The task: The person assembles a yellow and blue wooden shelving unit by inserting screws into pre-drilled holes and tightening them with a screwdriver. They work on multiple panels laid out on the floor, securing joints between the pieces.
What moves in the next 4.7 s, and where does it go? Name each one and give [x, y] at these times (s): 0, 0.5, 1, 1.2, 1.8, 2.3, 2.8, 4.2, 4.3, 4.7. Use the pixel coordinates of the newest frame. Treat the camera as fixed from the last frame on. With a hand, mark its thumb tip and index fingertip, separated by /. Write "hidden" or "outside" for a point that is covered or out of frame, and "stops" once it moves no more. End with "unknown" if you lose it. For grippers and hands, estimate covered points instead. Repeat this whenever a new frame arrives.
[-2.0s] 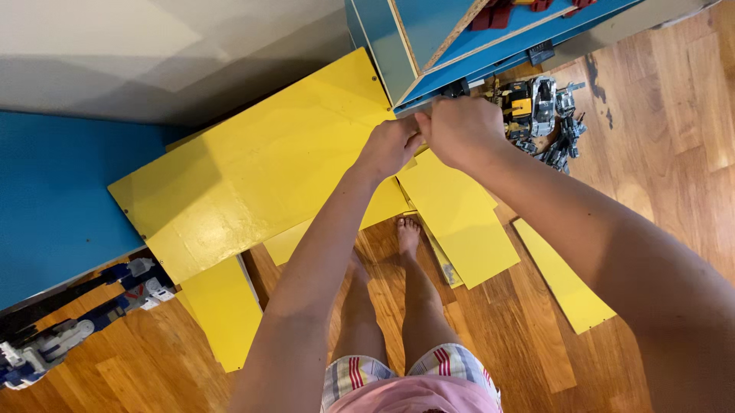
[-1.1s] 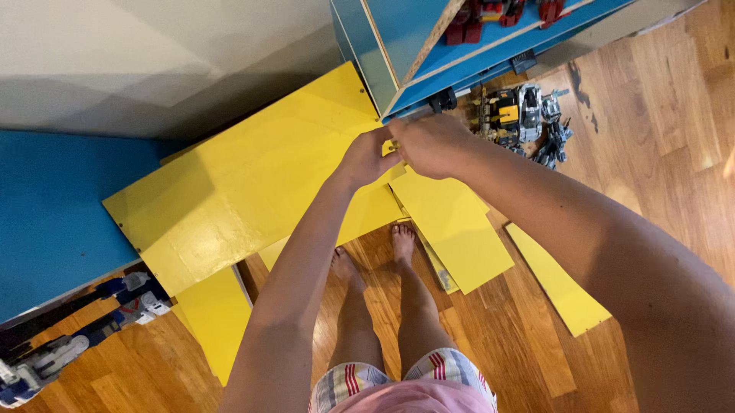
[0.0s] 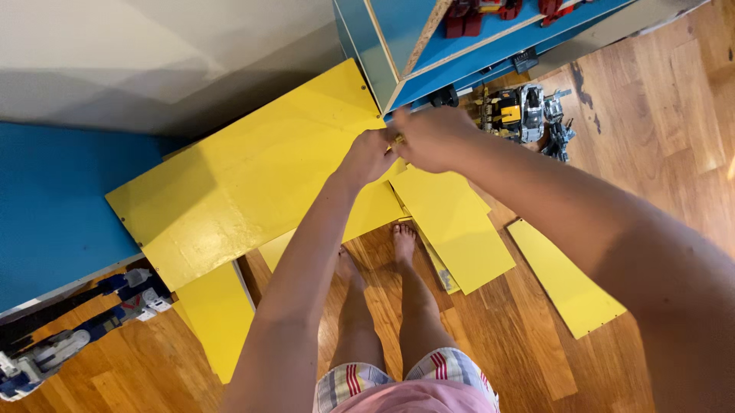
left hand: [402, 150]/[400, 138] [408, 155]/[408, 141] [411, 152]/[407, 139] [411, 148]/[411, 138] [409, 144]/[406, 122] [411, 144]/[417, 126] [413, 138]/[423, 119] [412, 150]/[414, 138] stops
right hand: [405, 150]/[405, 129] [421, 153]/[406, 137] [417, 147]/[413, 139] [422, 146]/[417, 141] [410, 140]/[416, 123] [420, 136]/[430, 124] [422, 127]/[436, 117] [412, 143]/[426, 125] [416, 151]/[419, 132] [428, 154]/[417, 139]

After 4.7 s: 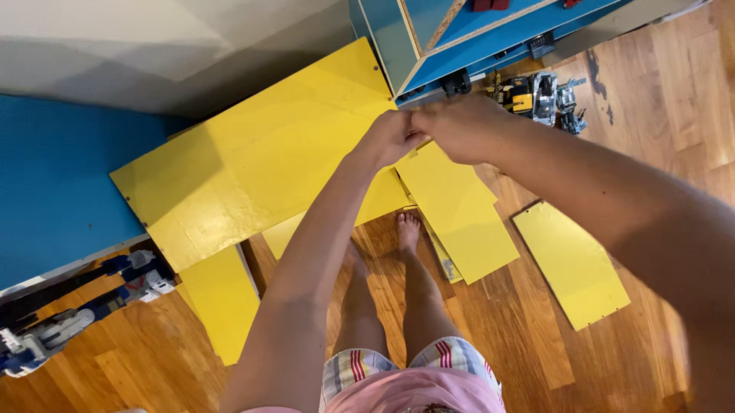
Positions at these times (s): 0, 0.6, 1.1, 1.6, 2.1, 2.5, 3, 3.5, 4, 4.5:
green-handled screwdriver: hidden hidden [468, 149] [450, 105] outside outside outside hidden hidden hidden
black-handled screwdriver: hidden hidden hidden outside outside outside [600, 99] [446, 149] [430, 138] [428, 134]
left hand: [424, 140]/[426, 128] [425, 138]/[423, 130] [439, 160]/[443, 145] [379, 127]/[416, 95] outside outside outside [406, 187]/[403, 165] [418, 190]/[414, 160] [419, 187]/[414, 157]
right hand: [438, 140]/[427, 125] [442, 140]/[428, 122] [494, 175]/[496, 139] outside outside outside [625, 158]/[598, 144] [451, 160]/[456, 146] [435, 143]/[444, 137] [434, 140]/[442, 134]

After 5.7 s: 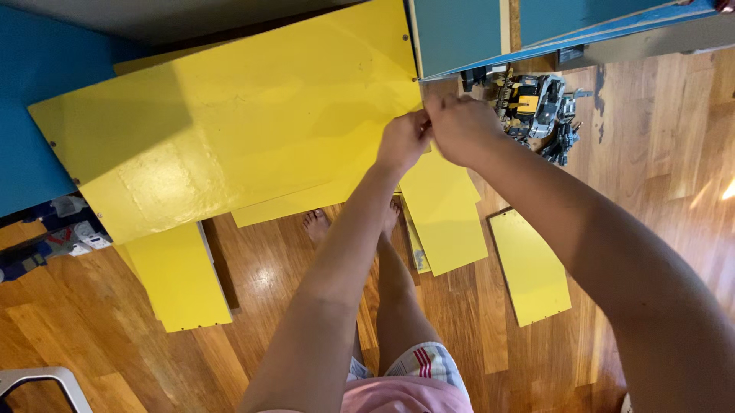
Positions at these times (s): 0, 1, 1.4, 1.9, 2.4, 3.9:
right hand: [434, 130]/[446, 121] [432, 123]/[453, 121] [430, 120]/[462, 132] [446, 126]/[442, 113] [442, 125]/[442, 110] [435, 130]/[448, 114]

